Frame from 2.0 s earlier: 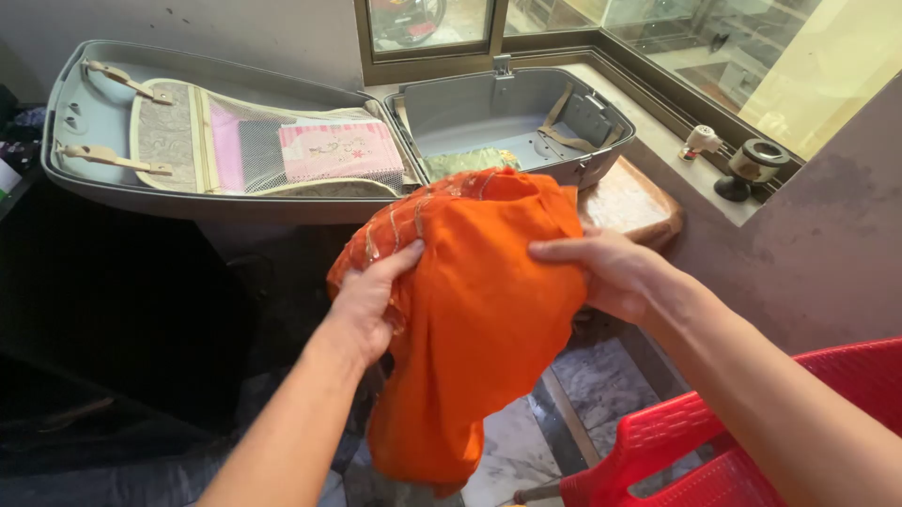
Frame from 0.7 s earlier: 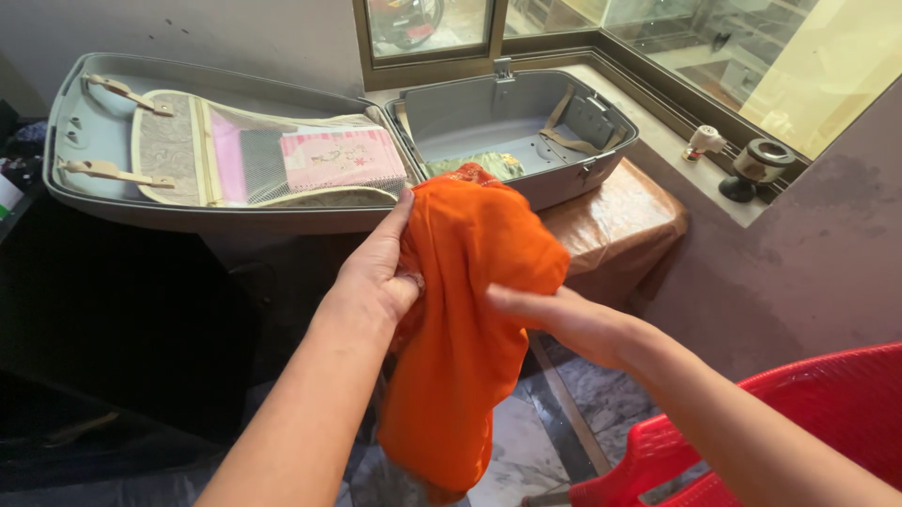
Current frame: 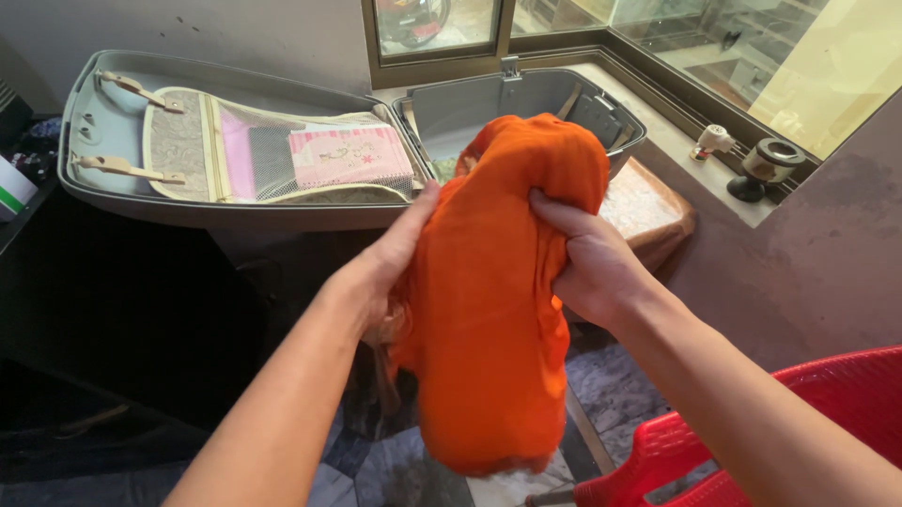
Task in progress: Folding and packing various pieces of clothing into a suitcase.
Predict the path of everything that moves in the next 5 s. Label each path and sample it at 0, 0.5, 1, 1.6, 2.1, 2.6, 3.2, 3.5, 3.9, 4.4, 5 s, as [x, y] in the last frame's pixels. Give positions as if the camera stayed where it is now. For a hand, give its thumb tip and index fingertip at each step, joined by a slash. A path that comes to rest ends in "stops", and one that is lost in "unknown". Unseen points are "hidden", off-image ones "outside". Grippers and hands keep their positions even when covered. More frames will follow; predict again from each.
orange garment with gold fringe: [496, 289] [499, 282] [492, 284] [495, 321] [566, 340] [699, 432] outside outside outside outside outside
left hand: [434, 181]/[452, 226] [513, 255]/[488, 201] [476, 252]/[480, 231] [467, 197]/[503, 219] [558, 212]/[597, 243] [749, 280]/[792, 338] outside outside outside outside outside
right hand: [538, 194]/[508, 185] [550, 166]/[517, 157] [543, 184]/[539, 174] [543, 214]/[516, 232] [636, 241]/[584, 265] [836, 427]/[781, 392] outside outside outside outside outside

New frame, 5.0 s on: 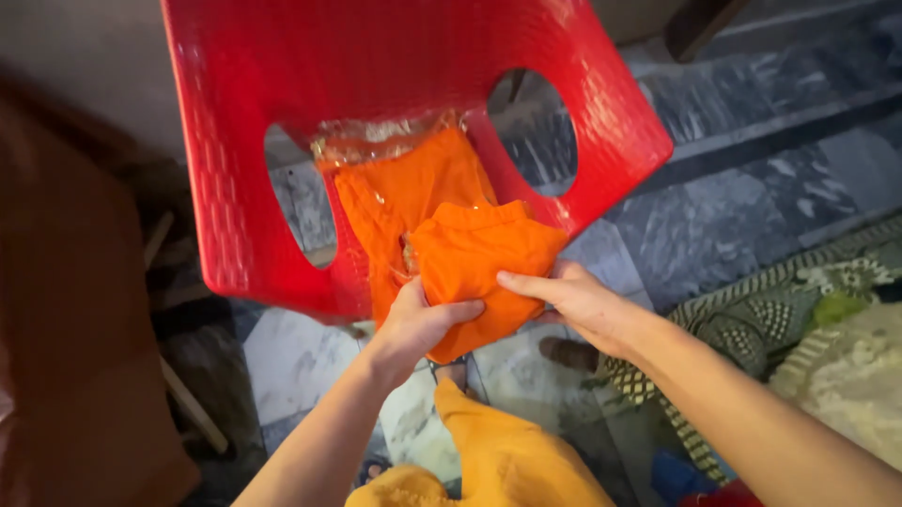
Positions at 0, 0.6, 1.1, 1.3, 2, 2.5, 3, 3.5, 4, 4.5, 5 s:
orange garment with gold fringe: [444, 242] [434, 279] [439, 275] [439, 270] [430, 252] [421, 235] [424, 221] [422, 221] [423, 216] stops
left hand: [477, 305]/[475, 272] [466, 337]/[469, 318] [466, 329]/[472, 318] [473, 338]/[431, 300] [462, 359]/[468, 307] [424, 277]/[432, 253] [417, 227]/[401, 179] [426, 244]/[433, 229] [421, 227]/[401, 191] [433, 232]/[431, 186] [445, 307]/[443, 218]
right hand: [507, 276]/[495, 265] [513, 309]/[494, 310] [497, 328]/[487, 321] [492, 331]/[482, 326] [487, 299]/[479, 303] [468, 289]/[511, 205] [478, 230]/[483, 208] [471, 239]/[489, 194] [468, 219]/[480, 187] [449, 247]/[444, 199] [456, 248]/[453, 206]

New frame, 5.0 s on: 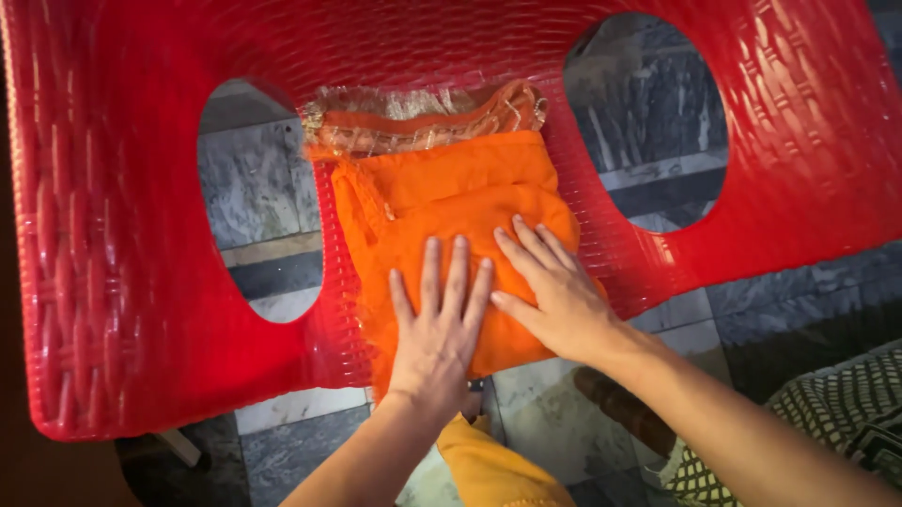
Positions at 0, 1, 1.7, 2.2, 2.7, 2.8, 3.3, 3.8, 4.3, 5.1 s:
orange garment with gold fringe: [451, 237] [450, 272] [473, 287] [472, 246] [495, 221] [497, 216] [479, 185] [477, 202] [475, 194] [472, 196]
left hand: [470, 393]/[485, 255] [444, 321]/[468, 290] [409, 262]/[406, 213] [400, 169]/[403, 136] [429, 183]/[385, 120] [421, 200]/[345, 160] [410, 219]/[376, 204] [350, 239]/[346, 223] [414, 243]/[407, 264] [377, 250]/[340, 268]
right hand: [498, 300]/[503, 231] [557, 374]/[559, 317] [571, 248]/[591, 217] [529, 271]/[583, 202] [583, 220]/[592, 200] [591, 220]/[597, 205] [578, 198]/[569, 198] [557, 264]/[551, 254] [562, 261]/[554, 273] [549, 298]/[553, 286]

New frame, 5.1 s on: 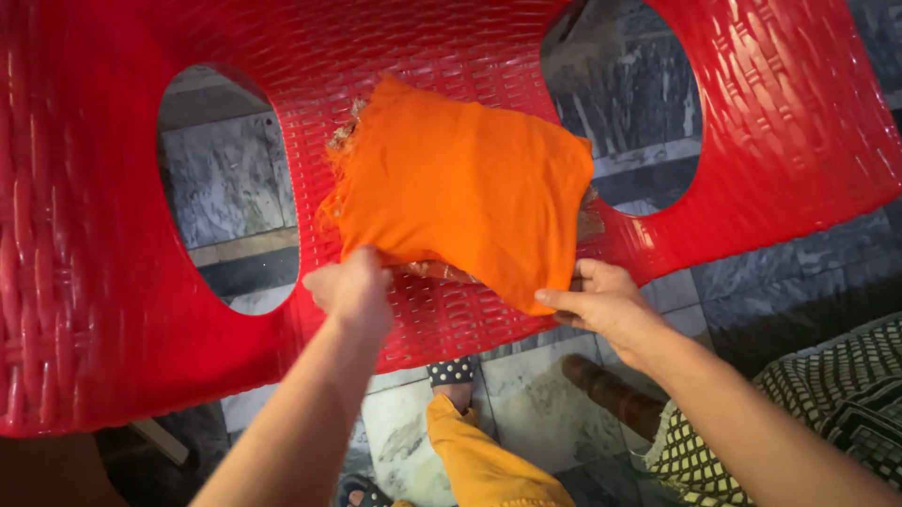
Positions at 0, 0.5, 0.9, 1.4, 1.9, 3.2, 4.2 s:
orange garment with gold fringe: [462, 193] [463, 189] [462, 188] [444, 180] [386, 130] hidden hidden
left hand: [368, 250]/[331, 270] [453, 198]/[410, 264] [460, 203]/[440, 220] [437, 203]/[445, 198] [364, 173]/[382, 172] unknown
right hand: [542, 294]/[546, 282] [533, 298]/[532, 290] [525, 308]/[520, 293] [553, 263]/[536, 259] [644, 132]/[610, 156] unknown

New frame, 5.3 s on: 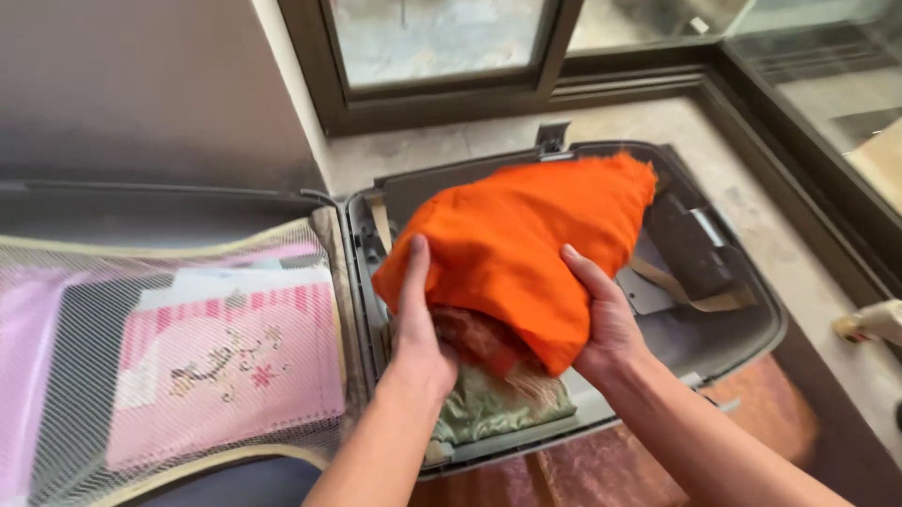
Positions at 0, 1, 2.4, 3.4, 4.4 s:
orange garment with gold fringe: [514, 261] [408, 306] [405, 314] [399, 306] [396, 286]
left hand: [416, 245]/[452, 254] [366, 322]/[369, 313] [409, 316]/[355, 276] [419, 352]/[378, 270] [432, 334]/[382, 277]
right hand: [572, 252]/[539, 248] [449, 322]/[476, 313] [441, 292]/[455, 280] [409, 338]/[394, 270] [443, 323]/[446, 270]

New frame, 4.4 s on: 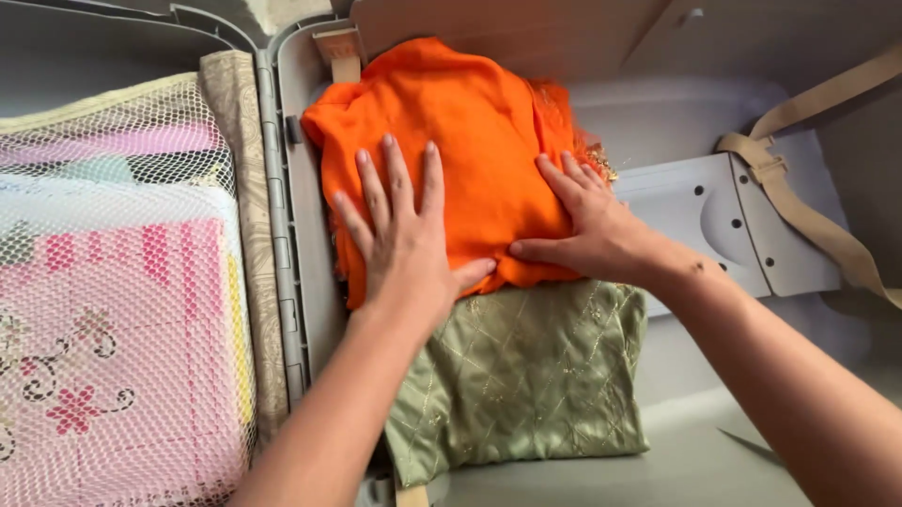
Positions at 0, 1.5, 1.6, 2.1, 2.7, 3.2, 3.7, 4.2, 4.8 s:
orange garment with gold fringe: [448, 169] [578, 14] hidden hidden [469, 53] hidden hidden hidden hidden
left hand: [492, 275]/[427, 144] [498, 283]/[433, 152] [503, 278]/[438, 147] [454, 287]/[444, 136] [442, 307]/[437, 137] [459, 279]/[450, 119] [566, 318]/[520, 134] outside unknown
right hand: [514, 259]/[540, 157] [522, 255]/[531, 138] [524, 262]/[535, 133] [507, 282]/[451, 141] [450, 316]/[452, 123] [472, 306]/[505, 111] [619, 316]/[723, 161] unknown

